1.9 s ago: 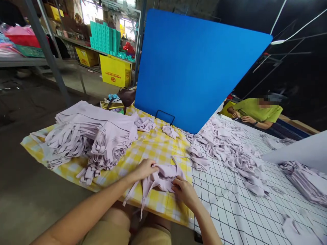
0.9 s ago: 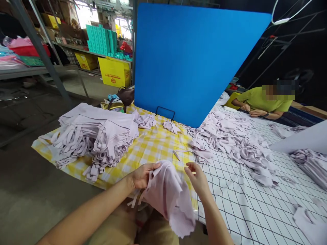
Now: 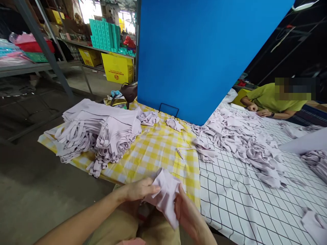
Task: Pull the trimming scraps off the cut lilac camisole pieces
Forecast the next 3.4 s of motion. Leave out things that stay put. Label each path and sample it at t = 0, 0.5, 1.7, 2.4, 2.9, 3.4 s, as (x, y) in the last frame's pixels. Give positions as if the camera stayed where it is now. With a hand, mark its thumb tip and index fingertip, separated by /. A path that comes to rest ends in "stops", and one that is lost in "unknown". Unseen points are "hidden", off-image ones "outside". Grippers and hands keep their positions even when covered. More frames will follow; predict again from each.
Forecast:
lilac camisole: (166, 195) (180, 207) (156, 196) (183, 188) (188, 210) (164, 172)
left hand: (163, 188)/(162, 196) (157, 216)/(159, 218) (189, 193)/(173, 190) (141, 156)/(132, 158) (131, 164)/(122, 166) (149, 150)/(148, 150)
right hand: (179, 180)/(167, 183) (193, 187)/(190, 189) (185, 185)/(181, 161) (235, 197)/(234, 201) (261, 218)/(257, 219) (188, 161)/(187, 167)

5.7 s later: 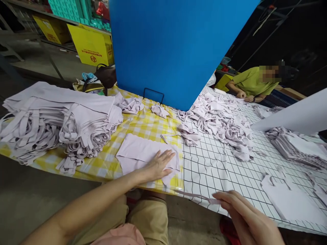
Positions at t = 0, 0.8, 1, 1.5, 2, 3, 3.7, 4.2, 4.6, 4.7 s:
left hand: (172, 172)/(177, 158) (175, 177)/(176, 191) (173, 176)/(174, 189) (161, 162)/(160, 163) (164, 162)/(162, 161) (160, 164)/(161, 164) (129, 162)/(139, 154) (131, 166)/(140, 163) stops

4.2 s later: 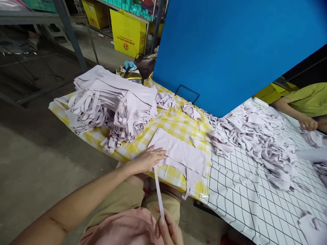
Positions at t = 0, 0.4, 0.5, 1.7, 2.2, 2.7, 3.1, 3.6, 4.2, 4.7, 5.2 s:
left hand: (160, 160)/(167, 159) (159, 161)/(166, 160) (160, 161)/(168, 160) (164, 175)/(163, 177) (168, 167)/(163, 170) (166, 153)/(167, 154) (168, 152)/(168, 153) (168, 151)/(167, 153) (167, 150)/(164, 153) (168, 152)/(165, 153) (161, 154)/(166, 155)

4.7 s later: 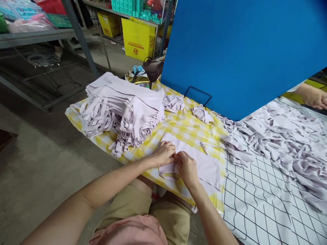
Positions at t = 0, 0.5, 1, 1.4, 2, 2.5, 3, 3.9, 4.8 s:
lilac camisole: (189, 159) (190, 163) (189, 164) (189, 163) (186, 162) (189, 163) (233, 138) (181, 180) (196, 180)
left hand: (176, 158)/(173, 159) (169, 160)/(174, 162) (166, 160)/(174, 162) (174, 153)/(181, 147) (166, 137)/(164, 134) (173, 139)/(172, 138) (201, 107)/(193, 109) (141, 176)/(151, 180) (151, 139)/(151, 143)
right hand: (177, 154)/(175, 160) (176, 191)/(176, 186) (157, 214)/(161, 197) (203, 178)/(203, 167) (218, 165)/(220, 169) (220, 168)/(222, 168) (291, 152)/(284, 154) (218, 216)/(216, 219) (266, 187)/(256, 184)

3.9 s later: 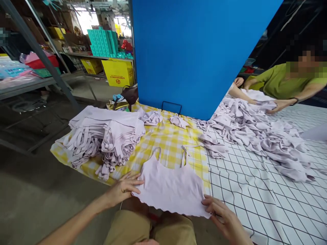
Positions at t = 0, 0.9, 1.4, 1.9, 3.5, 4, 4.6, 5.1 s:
lilac camisole: (171, 187) (168, 176) (130, 108) (55, 88) (107, 119) stops
lilac camisole: (214, 146) (214, 146) (214, 146) hidden (207, 141) (218, 142) (163, 172) (162, 172)
left hand: (132, 193)/(141, 195) (125, 151)/(128, 155) (75, 90)/(89, 97) outside unknown
right hand: (210, 212)/(208, 216) (217, 166)/(215, 167) (186, 86)/(194, 98) (108, 59)/(124, 76) (203, 143)/(200, 141) (236, 123)/(233, 125) (190, 147)/(190, 144) (168, 160)/(167, 165)

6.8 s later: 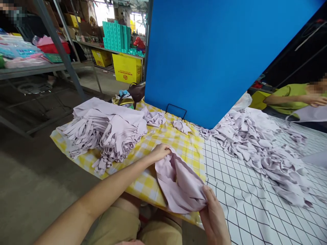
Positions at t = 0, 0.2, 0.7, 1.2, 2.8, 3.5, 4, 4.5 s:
lilac camisole: (179, 184) (178, 183) (184, 168) (186, 171) (180, 206) (175, 171) (188, 182) (189, 180)
left hand: (169, 152)/(171, 156) (165, 150)/(167, 155) (156, 140)/(161, 141) (152, 144)/(157, 144) (171, 214)/(163, 209) (142, 150)/(139, 159) (149, 143)/(139, 150) (152, 141)/(137, 142)
right hand: (201, 186)/(200, 183) (196, 190)/(199, 188) (223, 186)/(222, 188) (221, 179)/(222, 178) (183, 181)/(182, 190) (203, 198)/(192, 191) unknown

